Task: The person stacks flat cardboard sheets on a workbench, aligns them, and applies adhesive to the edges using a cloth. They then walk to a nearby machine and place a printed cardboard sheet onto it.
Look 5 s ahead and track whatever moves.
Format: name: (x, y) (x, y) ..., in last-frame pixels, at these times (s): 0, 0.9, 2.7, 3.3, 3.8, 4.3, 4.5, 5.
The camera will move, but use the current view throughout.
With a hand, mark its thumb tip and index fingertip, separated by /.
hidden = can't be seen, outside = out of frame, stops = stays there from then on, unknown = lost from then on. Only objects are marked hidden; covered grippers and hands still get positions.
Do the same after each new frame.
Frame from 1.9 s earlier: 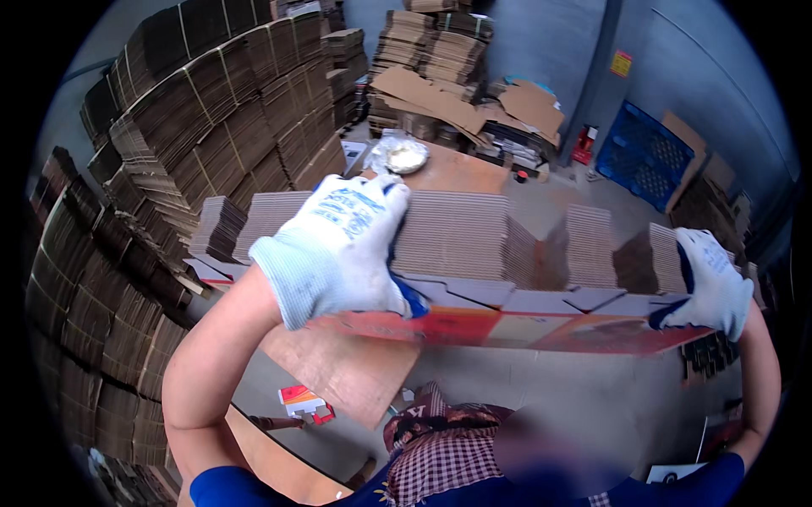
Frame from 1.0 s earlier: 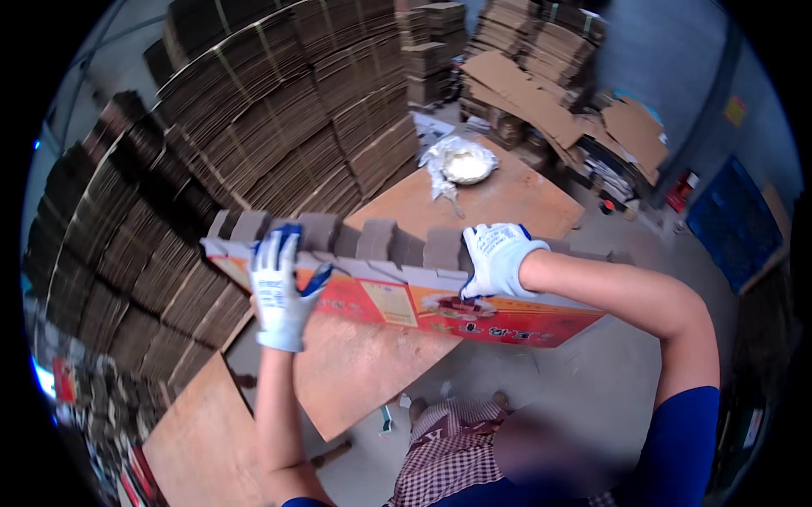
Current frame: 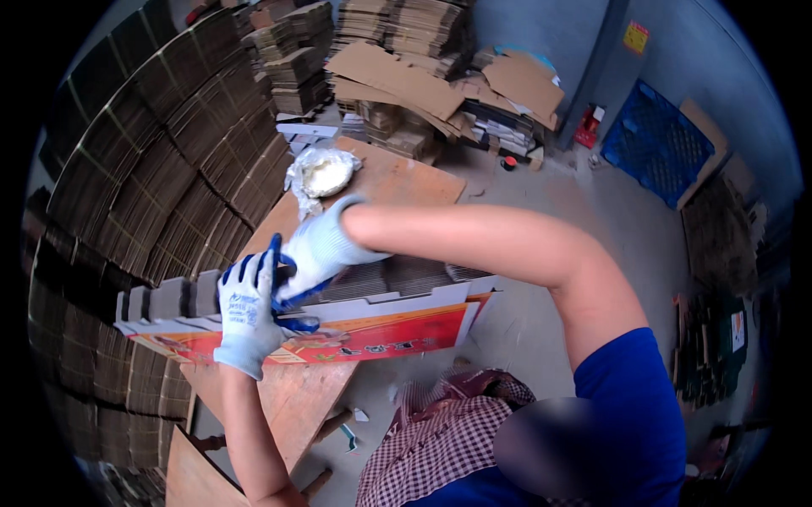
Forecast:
stack of flat printed cardboard sheets: (324, 314) (338, 329) (321, 333) (294, 392) (217, 418) (204, 367) (180, 371) (170, 369)
left hand: (312, 325)/(276, 237) (337, 350)/(299, 277) (262, 292)/(203, 350) (263, 368)/(206, 388) (269, 438)/(212, 438) (286, 442)/(242, 448) (295, 456)/(256, 465) (288, 450)/(258, 467)
right hand: (282, 308)/(289, 283) (480, 284)/(453, 266) (455, 374)/(424, 313) (426, 439)/(386, 410) (323, 434)/(306, 429) (153, 287)/(157, 306) (134, 320)/(142, 340) (120, 342)/(129, 364)

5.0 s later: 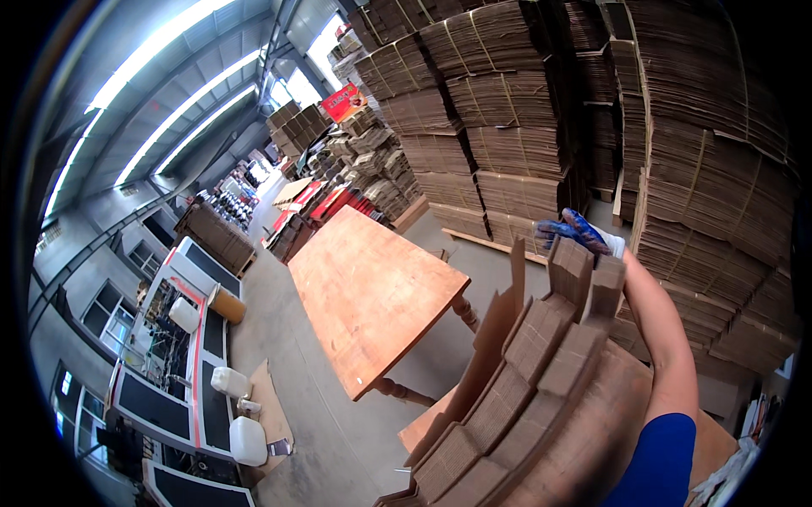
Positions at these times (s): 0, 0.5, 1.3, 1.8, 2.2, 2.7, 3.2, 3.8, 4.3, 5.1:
stack of flat printed cardboard sheets: (533, 399) (557, 418) (543, 461) outside outside outside hidden hidden hidden hidden
left hand: outside outside outside outside/(342, 497) outside outside outside outside outside outside
right hand: (566, 214)/(540, 230) (589, 238)/(579, 255) (684, 276)/(649, 279) unknown

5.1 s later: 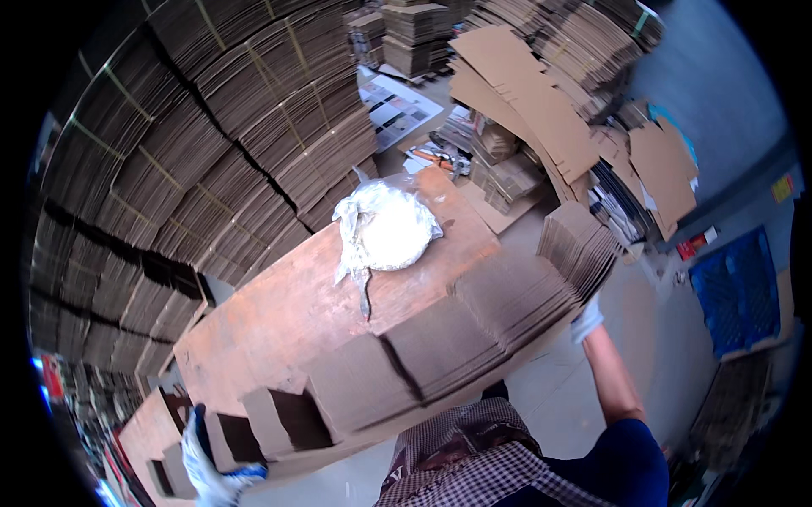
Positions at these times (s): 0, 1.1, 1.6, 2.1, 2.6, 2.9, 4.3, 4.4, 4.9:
stack of flat printed cardboard sheets: (400, 374) (471, 353) (471, 368) (469, 374) (468, 362) (459, 359) (498, 330) (485, 337) (525, 308)
glue brush with dark handle: (363, 294) (363, 294) (364, 281) (320, 276) (352, 242) (362, 242) (362, 242) (362, 242) hidden
left hand: (270, 471)/(198, 411) (388, 332)/(366, 317) (374, 296)/(351, 285) (327, 281)/(316, 286) (348, 261)/(331, 237) (289, 386)/(267, 387) (313, 399)/(297, 391) (417, 365)/(389, 344) (553, 329)/(549, 297)
right hand: (588, 264)/(568, 254) (594, 230)/(578, 243) (596, 233)/(582, 245) (593, 238)/(579, 248) (596, 231)/(581, 242) (597, 232)/(582, 242) (612, 267)/(605, 277) (596, 266)/(586, 277) (587, 282)/(588, 290)

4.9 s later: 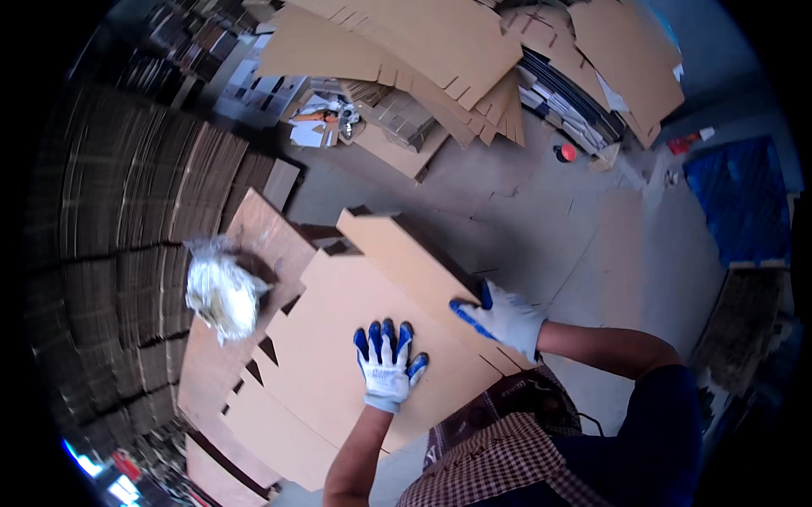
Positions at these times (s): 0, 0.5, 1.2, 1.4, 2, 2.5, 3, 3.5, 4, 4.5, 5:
stack of flat printed cardboard sheets: (368, 355) (390, 329) (385, 327) (381, 324) (383, 320) (386, 319) (383, 326) (369, 330) (373, 326) (386, 321) (388, 329)
left hand: (422, 359)/(407, 326) (510, 299)/(491, 260) (479, 328)/(474, 274) (471, 337)/(466, 286) (490, 317)/(479, 260) (471, 339)/(464, 281) (456, 353)/(448, 296) (452, 358)/(442, 300) (471, 353)/(461, 296) (469, 338)/(461, 276) (458, 340)/(448, 280)
right hand: (454, 305)/(481, 289) (479, 292)/(466, 277) (480, 290)/(462, 302) (481, 293)/(464, 305) (489, 269)/(450, 280) (490, 279)/(457, 295) (502, 293)/(476, 300) (490, 283)/(468, 296) (478, 269)/(450, 294) (477, 273)/(441, 294) (466, 295)/(452, 306)

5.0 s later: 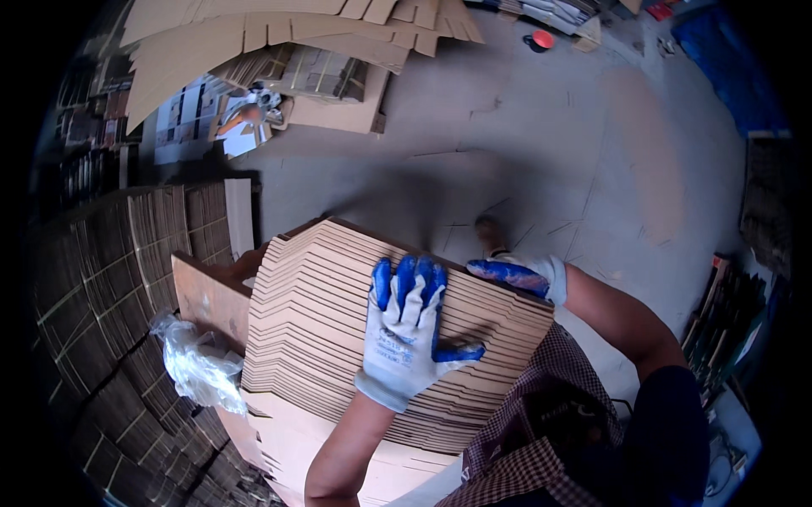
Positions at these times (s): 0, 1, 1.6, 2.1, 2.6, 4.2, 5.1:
stack of flat printed cardboard sheets: (381, 361) (385, 361) (392, 363) (398, 359) (397, 365) (388, 366) (378, 362)
left hand: (476, 353)/(434, 274) (462, 320)/(445, 265) (417, 294)/(423, 271) (416, 288)/(433, 266) (442, 320)/(449, 277) (459, 327)/(458, 283) (413, 307)/(417, 286)
right hand: (474, 270)/(460, 287) (485, 284)/(478, 282) (485, 277)/(479, 280) (487, 284)/(471, 277) (482, 293)/(470, 278) (478, 289)/(482, 279) (481, 283)/(475, 271)

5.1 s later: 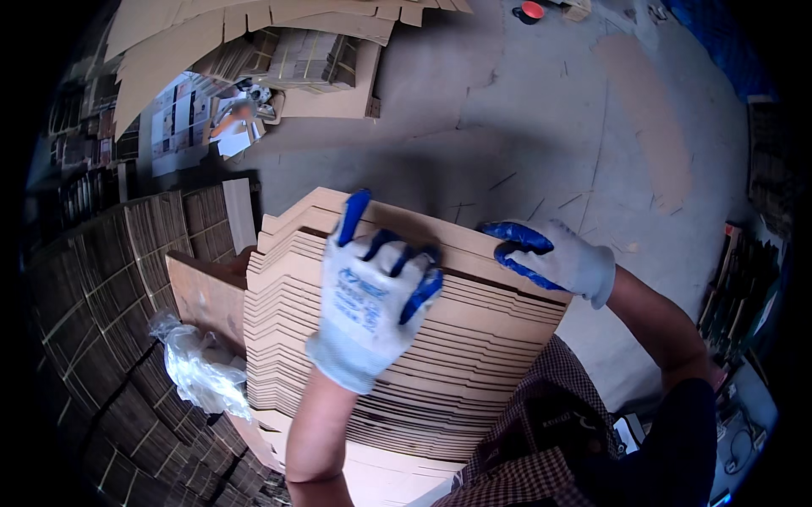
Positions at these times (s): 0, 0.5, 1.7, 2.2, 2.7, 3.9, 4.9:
left hand: (422, 289)/(425, 264) (397, 276)/(401, 266) (378, 262)/(390, 243) (381, 253)/(394, 236) (392, 239)/(382, 201) (480, 303)/(451, 285) (458, 307)/(445, 286)
right hand: (497, 257)/(489, 245) (492, 261)/(478, 240) (493, 255)/(476, 241) (495, 261)/(475, 240) (490, 289)/(481, 239) stops

